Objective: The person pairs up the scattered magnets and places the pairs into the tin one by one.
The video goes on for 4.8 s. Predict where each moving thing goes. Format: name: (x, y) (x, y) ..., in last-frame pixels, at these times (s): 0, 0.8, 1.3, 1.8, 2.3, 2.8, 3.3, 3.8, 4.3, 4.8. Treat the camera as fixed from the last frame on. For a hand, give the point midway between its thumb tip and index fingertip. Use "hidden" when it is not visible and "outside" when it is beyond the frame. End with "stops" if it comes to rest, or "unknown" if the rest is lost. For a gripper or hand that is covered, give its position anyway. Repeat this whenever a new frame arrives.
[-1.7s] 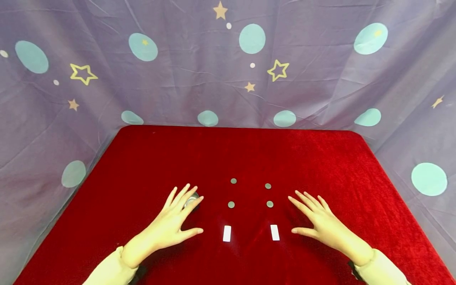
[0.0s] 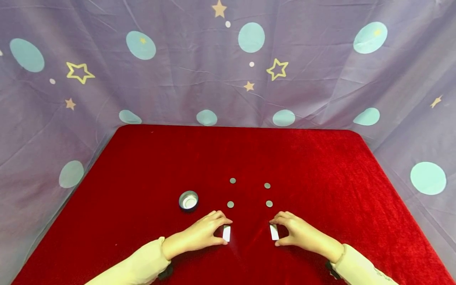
rectangular silver magnet: (227, 234) (227, 234) (229, 234) (234, 235) (235, 234) (238, 235) (241, 236) (245, 235) (245, 236) (242, 237)
rectangular silver magnet: (274, 232) (274, 232) (273, 233) (267, 233) (262, 233) (257, 234) (254, 234) (252, 235) stops
left hand: (224, 233) (224, 236) (225, 236) (230, 237) (232, 236) (235, 236) (238, 238) (240, 237) (234, 230) (200, 210)
right hand: (267, 235) (269, 233) (268, 234) (262, 235) (256, 235) (252, 236) (248, 237) (246, 238) (245, 235) (243, 231)

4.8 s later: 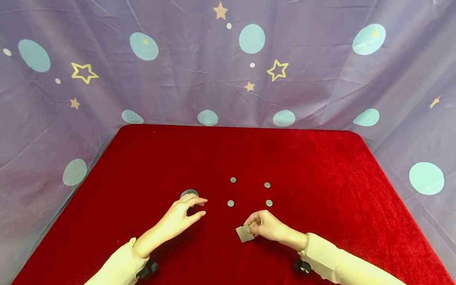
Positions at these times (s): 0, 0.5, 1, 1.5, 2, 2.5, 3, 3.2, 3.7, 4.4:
rectangular silver magnet: (242, 234) (234, 226) (225, 215) (213, 208) (204, 202) (196, 199) (192, 200) (191, 200) (191, 201) hidden
rectangular silver magnet: (249, 233) (242, 225) (232, 215) (220, 208) (210, 203) (201, 200) (198, 200) (196, 200) (196, 200) hidden
left hand: (201, 208) (181, 198) (179, 198) (180, 198) stops
right hand: (242, 229) (235, 221) (226, 212) (215, 206) (206, 201) (197, 198) (193, 198) (193, 198) (192, 195) (192, 199)

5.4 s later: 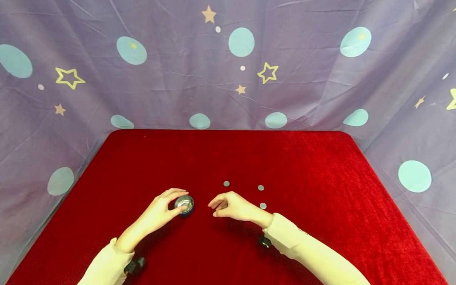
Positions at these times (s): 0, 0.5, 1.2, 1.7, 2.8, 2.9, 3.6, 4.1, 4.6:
left hand: (182, 201) (195, 201) (217, 203) (219, 206) (219, 210) (219, 209) (220, 209) (222, 209) (226, 210)
right hand: (206, 210) (230, 205) (256, 202) (260, 205) (258, 208) (258, 208) (259, 208) (256, 208) (253, 209)

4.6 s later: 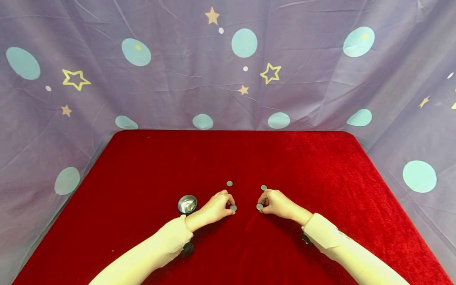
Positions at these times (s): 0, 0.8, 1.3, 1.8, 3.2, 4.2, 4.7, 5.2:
round gray magnet: (234, 208) (240, 209) stops
round gray magnet: (259, 207) (254, 208) (253, 208) (251, 209) (249, 209) hidden hidden hidden
left hand: (229, 209) (236, 211) (238, 211) (239, 212) (213, 203) (183, 201) stops
right hand: (255, 209) (249, 210) (247, 210) (246, 211) (240, 210) stops

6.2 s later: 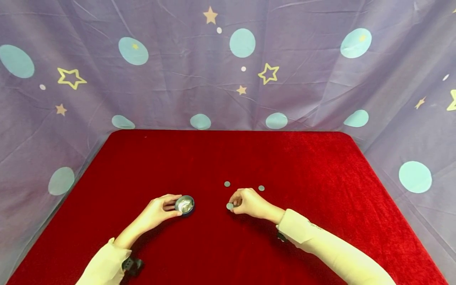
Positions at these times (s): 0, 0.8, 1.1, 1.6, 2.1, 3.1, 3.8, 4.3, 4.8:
round gray magnet: (230, 206) (209, 203) (203, 204) (193, 204) (187, 203) hidden hidden hidden hidden
left hand: (177, 205) (177, 205) (177, 205) (177, 205) (177, 205) (177, 205) (177, 200) (190, 192) (207, 184)
right hand: (225, 207) (204, 205) (198, 206) (189, 205) (184, 205) (180, 205) (204, 202) (226, 197) (245, 191)

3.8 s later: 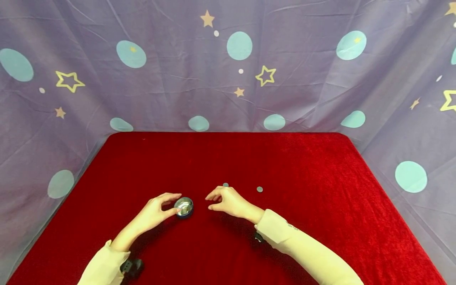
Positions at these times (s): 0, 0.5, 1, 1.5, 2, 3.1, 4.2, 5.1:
round gray magnet: (225, 185) (225, 185) (225, 185) (225, 185) (225, 185) (225, 185) (228, 187) (236, 191)
left hand: (175, 202) (188, 194) (206, 186) (220, 184) (223, 184) (223, 185) (224, 187) (232, 193)
right hand: (203, 203) (225, 198) (243, 192) (252, 189) (254, 189) (254, 190) (254, 190) (246, 192)

